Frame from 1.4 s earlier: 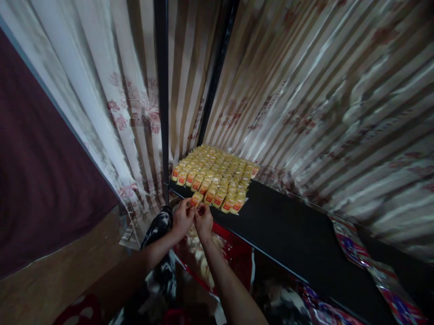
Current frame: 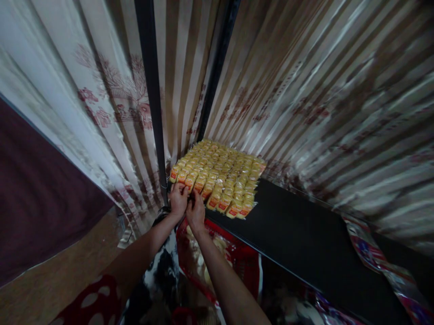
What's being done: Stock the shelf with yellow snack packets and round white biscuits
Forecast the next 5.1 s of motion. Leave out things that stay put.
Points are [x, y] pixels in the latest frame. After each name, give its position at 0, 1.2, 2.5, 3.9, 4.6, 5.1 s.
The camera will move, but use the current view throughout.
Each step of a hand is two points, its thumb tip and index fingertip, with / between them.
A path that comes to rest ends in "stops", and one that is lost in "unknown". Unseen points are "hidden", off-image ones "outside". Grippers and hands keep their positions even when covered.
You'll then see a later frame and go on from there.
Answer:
yellow snack packet: [260, 165] [260, 165] [260, 165] [266, 166] [278, 219] [198, 199]
left hand: [185, 188]/[185, 188] [190, 189]/[191, 184] [190, 187]/[183, 176] [270, 237]/[276, 226] [240, 248]/[250, 239] [190, 206]/[192, 199]
right hand: [192, 202]/[193, 189] [192, 203]/[195, 189] [191, 207]/[192, 190] [259, 172]/[262, 171] [270, 223]/[273, 223] [197, 207]/[199, 203]

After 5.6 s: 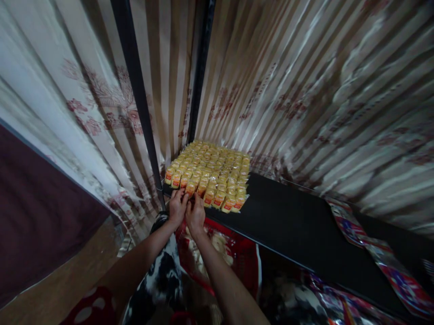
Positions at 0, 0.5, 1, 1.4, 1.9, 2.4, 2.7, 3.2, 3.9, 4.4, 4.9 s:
left hand: [186, 194]/[186, 190] [187, 195]/[188, 189] [191, 195]/[190, 187] [192, 195]/[190, 187] [191, 198]/[190, 190] [201, 205]/[193, 189] [202, 203]/[194, 188] [200, 205]/[192, 189] [194, 209]/[195, 195] [201, 231]/[206, 226] [204, 266]/[204, 268]
right hand: [191, 202]/[193, 192] [192, 211]/[191, 196] [193, 212]/[195, 195] [196, 217]/[195, 201] [207, 227]/[205, 208] [219, 246]/[216, 232] [219, 245]/[215, 232] [206, 217]/[204, 202] [213, 240]/[210, 228] [219, 258]/[215, 251] [213, 271]/[215, 265]

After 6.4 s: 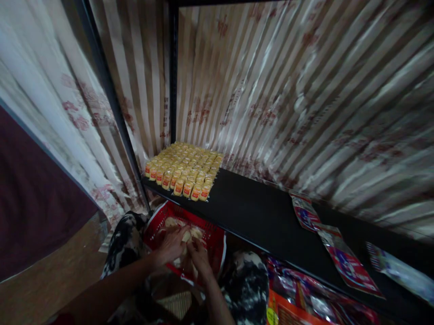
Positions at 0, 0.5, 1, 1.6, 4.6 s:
round white wrapped biscuit: [186, 236] [219, 221] [227, 210] [238, 209] [227, 167]
left hand: [182, 242]/[190, 227] [210, 218]/[208, 209] [219, 213]/[224, 207] [226, 217]/[224, 202] [235, 181]/[237, 180]
right hand: [187, 238]/[189, 237] [222, 224]/[224, 218] [234, 216]/[239, 212] [241, 215]/[244, 210] [238, 176]/[238, 174]

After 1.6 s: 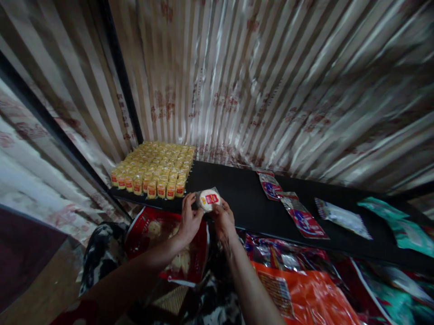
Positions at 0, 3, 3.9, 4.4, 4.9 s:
round white wrapped biscuit: [210, 200] [200, 159] stops
left hand: [200, 210]/[196, 195] [207, 172]/[209, 171] [171, 238]/[171, 239] unknown
right hand: [213, 204]/[216, 198] [210, 167]/[210, 164] unknown

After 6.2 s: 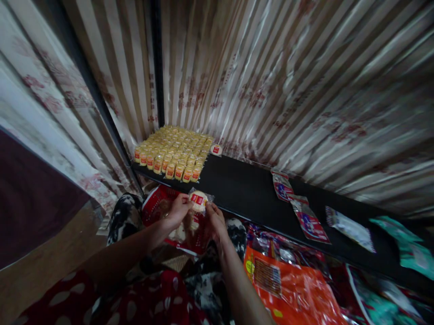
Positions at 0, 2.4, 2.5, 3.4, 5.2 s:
round white wrapped biscuit: [198, 200] [218, 151] stops
right hand: [207, 201]/[204, 202] [223, 153]/[222, 153] [223, 152]/[223, 153] [228, 158]/[229, 155] [185, 217]/[186, 223]

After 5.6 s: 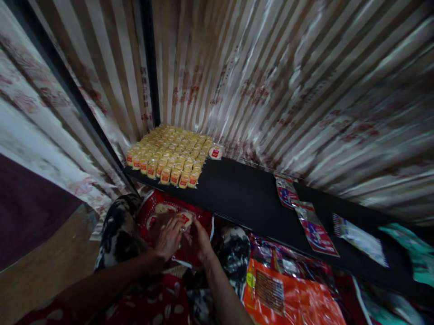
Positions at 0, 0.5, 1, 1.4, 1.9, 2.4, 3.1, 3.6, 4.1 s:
round white wrapped biscuit: [184, 220] [204, 212] [222, 198] [225, 176] [218, 158] [217, 155] stops
left hand: [180, 231]/[187, 229] [200, 228]/[207, 226] [211, 210]/[219, 210] [216, 196]/[223, 182] [219, 176]/[217, 165] [220, 167]/[217, 161] [220, 166]/[217, 161] [220, 167]/[218, 164] [212, 197]/[218, 187]
right hand: [194, 217]/[188, 221] [212, 215]/[207, 210] [228, 204]/[225, 202] [226, 181]/[227, 181] [220, 164]/[221, 163] [220, 160]/[221, 159] [220, 159]/[221, 158] [222, 163]/[223, 160] [218, 185]/[216, 180]

